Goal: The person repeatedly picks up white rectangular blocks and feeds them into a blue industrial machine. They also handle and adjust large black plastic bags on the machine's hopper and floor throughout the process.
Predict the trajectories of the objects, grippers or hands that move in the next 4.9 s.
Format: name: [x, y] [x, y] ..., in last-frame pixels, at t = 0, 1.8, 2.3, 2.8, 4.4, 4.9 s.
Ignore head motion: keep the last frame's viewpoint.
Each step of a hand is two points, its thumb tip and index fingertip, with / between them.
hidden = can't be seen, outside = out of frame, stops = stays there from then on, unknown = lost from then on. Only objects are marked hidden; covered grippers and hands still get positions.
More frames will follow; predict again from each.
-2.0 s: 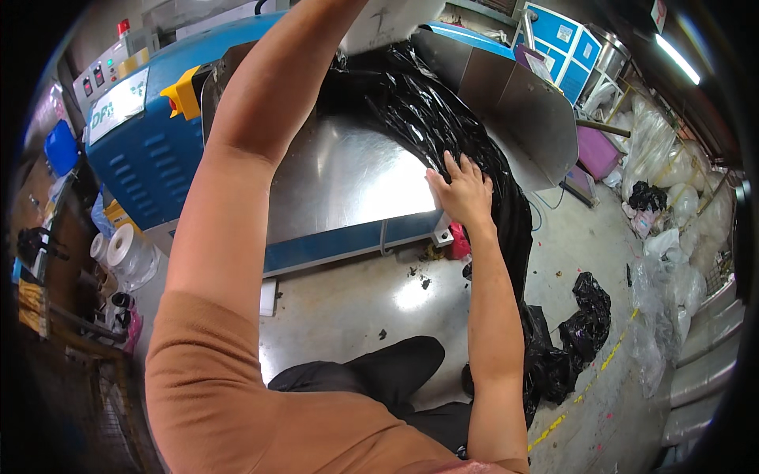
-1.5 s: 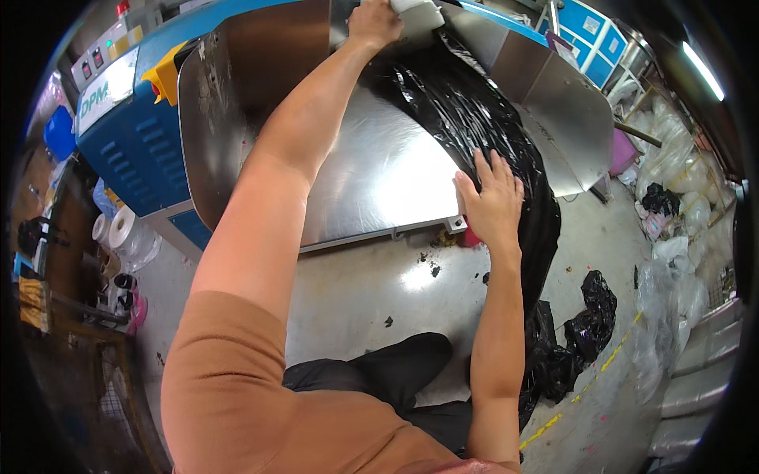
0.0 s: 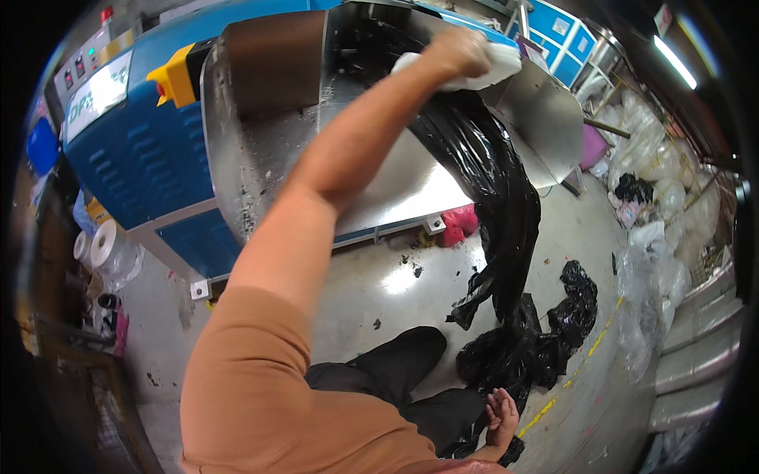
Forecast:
white foam block: [480, 65] hidden hidden hidden [486, 330] [469, 322]
right hand: [507, 399]/[503, 390] [472, 444]/[466, 440] [396, 452]/[389, 451] [387, 439]/[381, 440] unknown

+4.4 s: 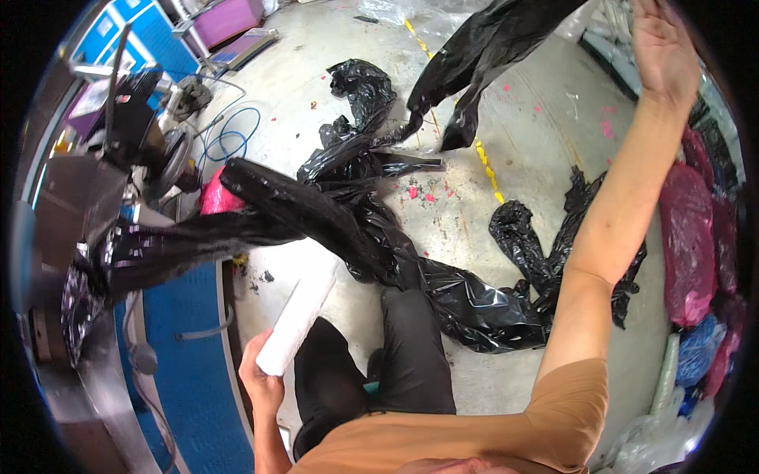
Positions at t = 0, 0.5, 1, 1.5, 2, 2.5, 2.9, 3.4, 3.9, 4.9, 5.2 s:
white foam block: [299, 308] [251, 384] [225, 460] [173, 472] [132, 466] [106, 443] [80, 397] hidden hidden [50, 338] hidden
wide black plastic bag: hidden hidden [49, 307] [99, 391] [102, 426] [157, 414] [144, 402] [145, 395] [139, 403] [110, 395] [110, 395]
left hand: [277, 353]/[270, 335] [245, 416]/[232, 404] [246, 466]/[216, 463] outside outside/[129, 465] [113, 457]/[97, 442] [83, 410]/[75, 398] unknown

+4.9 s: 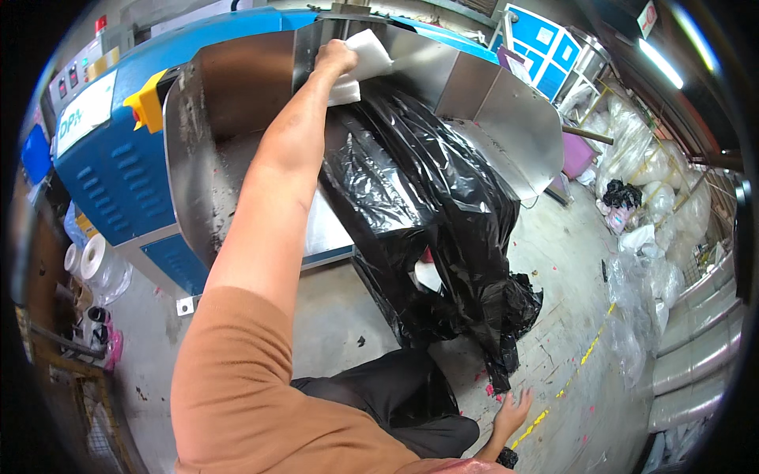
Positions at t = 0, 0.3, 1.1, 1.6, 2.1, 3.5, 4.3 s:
white foam block: [361, 63] [375, 23] [358, 61] [377, 43] [381, 60] [311, 49] [355, 69]
left hand: [349, 55]/[344, 52] [372, 18]/[368, 14] [348, 59]/[344, 51] [367, 36]/[363, 33] [369, 53]/[366, 47] outside [352, 64]/[342, 55]
right hand: [510, 396]/[526, 390] [475, 433]/[486, 433] [482, 430]/[500, 433] [474, 425]/[495, 431] [475, 420]/[495, 424] [471, 413]/[486, 415] [473, 422]/[487, 425]

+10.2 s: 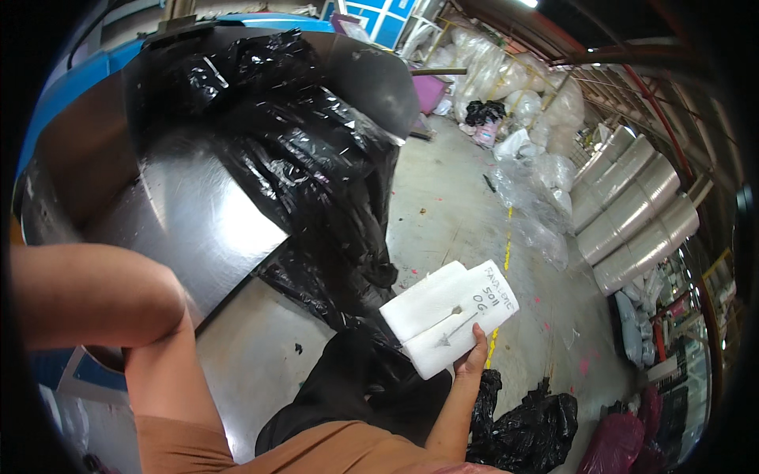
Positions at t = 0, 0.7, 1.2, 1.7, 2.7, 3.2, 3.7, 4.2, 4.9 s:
white foam block: [449, 318] [453, 327] [471, 339] [479, 350] [456, 375] [449, 369] [447, 371] [453, 376] [458, 370]
crumpled black plastic bag: [484, 409] [484, 409] [484, 409] [484, 409] [484, 409] [484, 409] [493, 420] [458, 457] [468, 394]
right hand: [476, 326]/[473, 313] [483, 337]/[477, 328] [497, 365]/[487, 355] [500, 378]/[491, 363] [449, 432]/[453, 435] [462, 408]/[462, 410] [483, 454]/[482, 462] [439, 433]/[437, 436] [471, 435]/[471, 436]

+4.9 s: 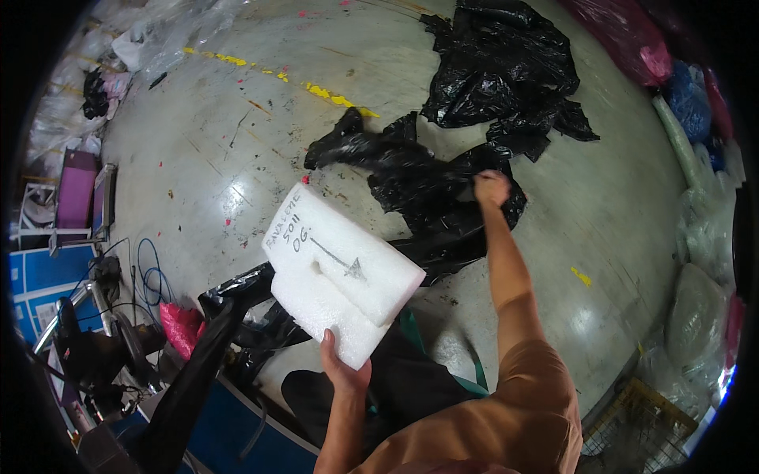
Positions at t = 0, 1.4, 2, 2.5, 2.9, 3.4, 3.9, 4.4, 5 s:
white foam block: [339, 273] [282, 368] outside hidden hidden hidden outside hidden hidden
crumpled black plastic bag: [409, 164] [560, 215] [534, 159] hidden outside hidden outside outside [123, 467]
left hand: [326, 332]/[333, 308] [283, 416]/[272, 391] outside unknown
right hand: [478, 177]/[480, 175] [643, 278]/[638, 281] [552, 84]/[552, 75] unknown

